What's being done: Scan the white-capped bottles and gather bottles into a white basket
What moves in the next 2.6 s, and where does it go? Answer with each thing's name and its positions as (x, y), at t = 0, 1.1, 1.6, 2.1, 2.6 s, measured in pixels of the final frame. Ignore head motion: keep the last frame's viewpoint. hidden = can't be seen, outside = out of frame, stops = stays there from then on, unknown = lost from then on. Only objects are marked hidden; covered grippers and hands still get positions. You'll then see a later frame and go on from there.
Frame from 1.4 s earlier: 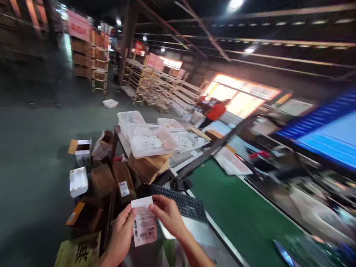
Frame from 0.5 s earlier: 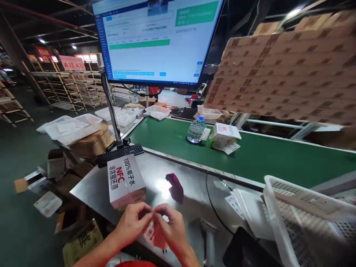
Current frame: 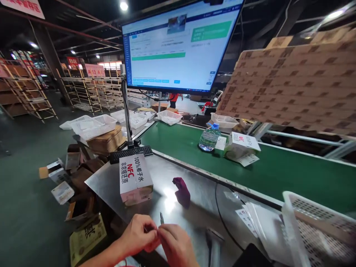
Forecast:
white shipping label: hidden hidden hidden (118, 207) (126, 197)

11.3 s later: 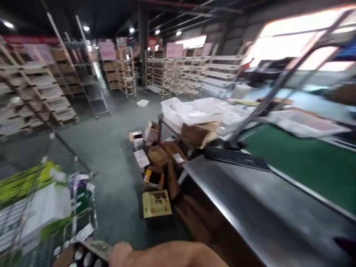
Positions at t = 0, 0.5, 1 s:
open cardboard box of bottles: hidden (265, 234) (344, 231)

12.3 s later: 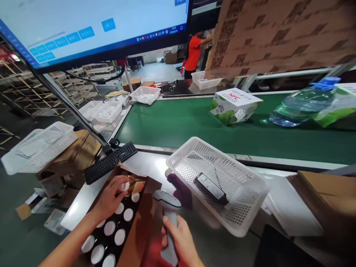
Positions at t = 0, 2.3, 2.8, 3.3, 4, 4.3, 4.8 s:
gray barcode scanner: (169, 219) hidden hidden (180, 246) (184, 242) stops
white-capped amber bottle: (132, 185) hidden hidden (122, 190) (136, 178) (130, 177) (127, 177)

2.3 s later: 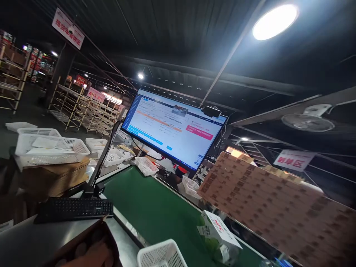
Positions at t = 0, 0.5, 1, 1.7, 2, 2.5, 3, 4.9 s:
white-capped amber bottle: hidden hidden (105, 246) (113, 243) (101, 239) (99, 237) (98, 238) (97, 253)

